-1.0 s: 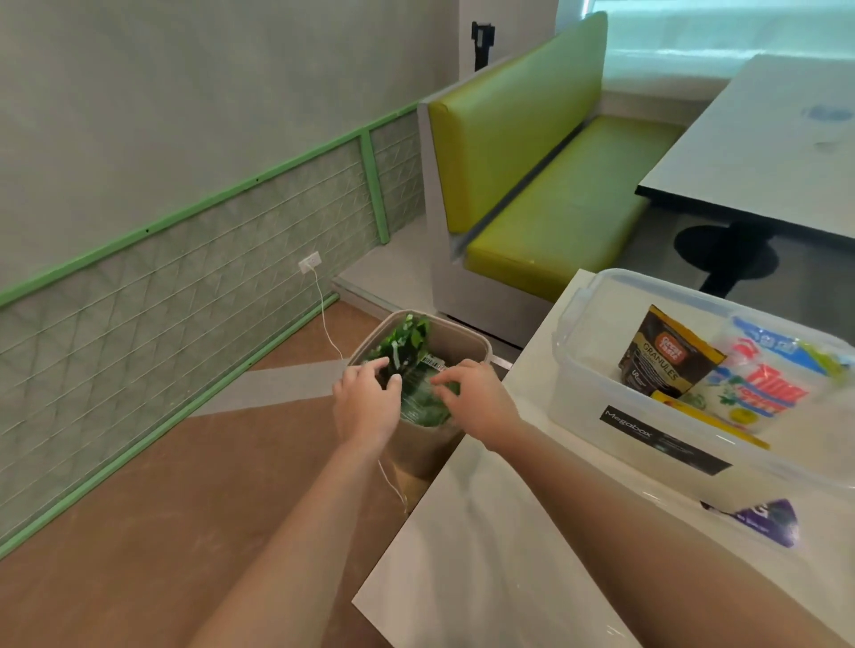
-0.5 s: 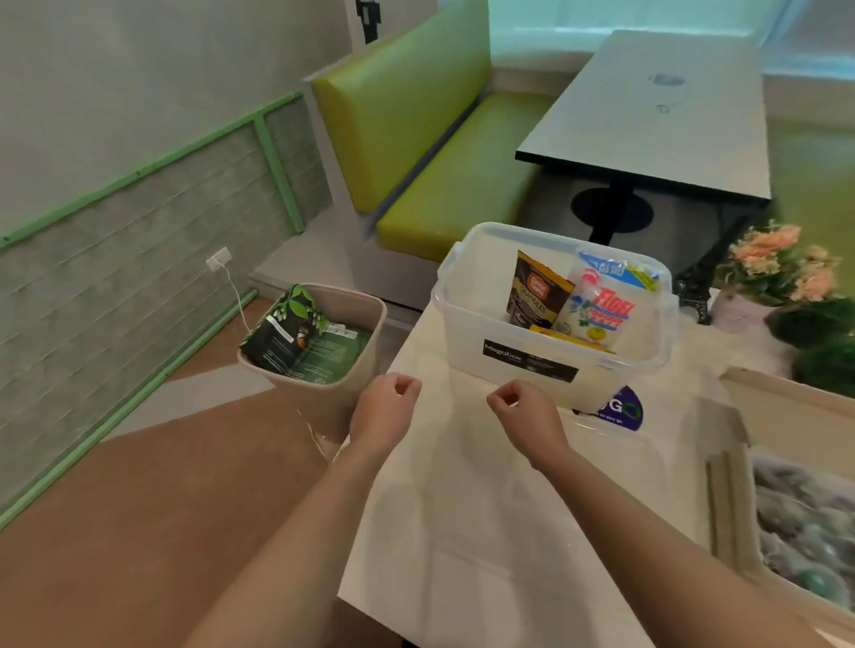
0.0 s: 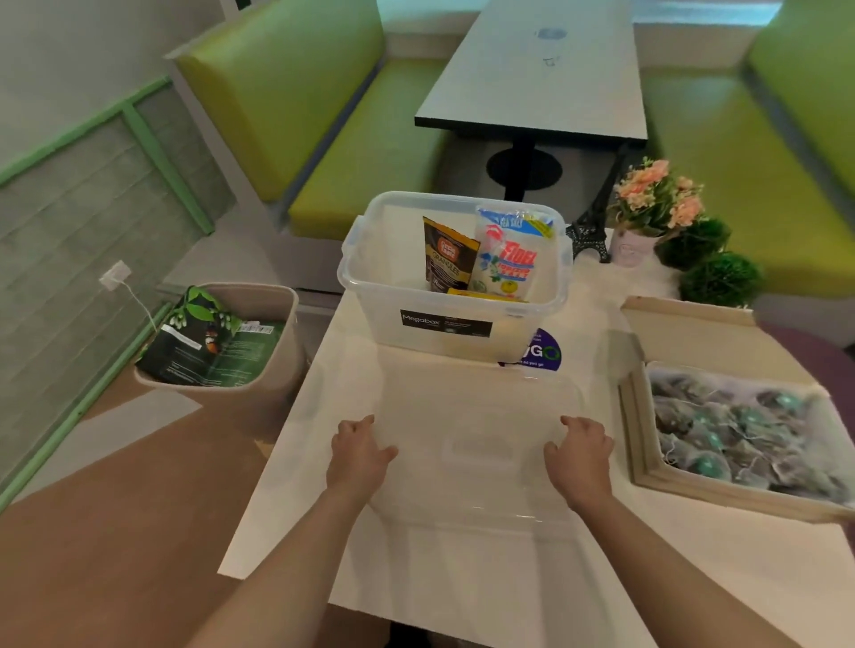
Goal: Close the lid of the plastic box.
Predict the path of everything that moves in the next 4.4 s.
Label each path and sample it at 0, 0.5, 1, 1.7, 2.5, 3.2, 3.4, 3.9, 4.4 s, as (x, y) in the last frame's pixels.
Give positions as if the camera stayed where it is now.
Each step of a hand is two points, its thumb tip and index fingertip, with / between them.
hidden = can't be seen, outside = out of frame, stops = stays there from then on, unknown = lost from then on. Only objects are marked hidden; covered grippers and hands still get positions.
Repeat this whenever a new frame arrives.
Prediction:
clear plastic box lid: (473, 448) (466, 454) (455, 411) (449, 246) (457, 242) stops
left hand: (395, 445)/(369, 416) (374, 446)/(353, 423) (357, 391)/(332, 372) (358, 240)/(344, 236) (372, 233)/(350, 235) (370, 233)/(358, 229) (368, 232)/(359, 229) (409, 227)/(398, 211) (411, 232)/(396, 213)
right hand: (556, 445)/(565, 420) (557, 462)/(584, 436) (576, 408)/(612, 392) (551, 247)/(572, 228) (546, 245)/(588, 252) (556, 246)/(583, 266) (555, 245)/(576, 268) (556, 247)/(562, 270) (560, 243)/(568, 267)

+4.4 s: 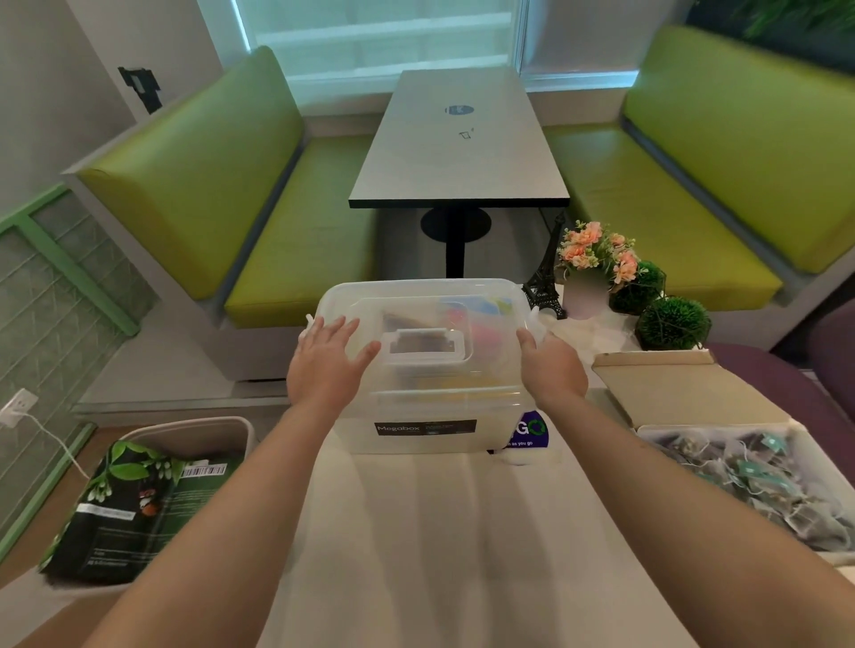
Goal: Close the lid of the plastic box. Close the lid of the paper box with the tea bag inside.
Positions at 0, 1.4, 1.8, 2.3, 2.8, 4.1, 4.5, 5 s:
wood-patterned paper box of tea bags: (732, 465) (681, 481) (681, 475) (701, 464) (708, 484) (687, 470) (682, 468) (657, 446)
left hand: (373, 338)/(351, 316) (639, 420)/(607, 409) (643, 378)/(625, 371) (683, 366)/(656, 346) (716, 471)/(701, 442) (690, 503)/(678, 481) (682, 506)/(660, 475) (665, 479)/(629, 439)
right hand: (528, 326)/(538, 344) (804, 414)/(790, 405) (793, 390)/(783, 381) outside/(840, 355) outside (850, 510)/(849, 503) (841, 519)/(821, 501) (806, 472)/(784, 456)

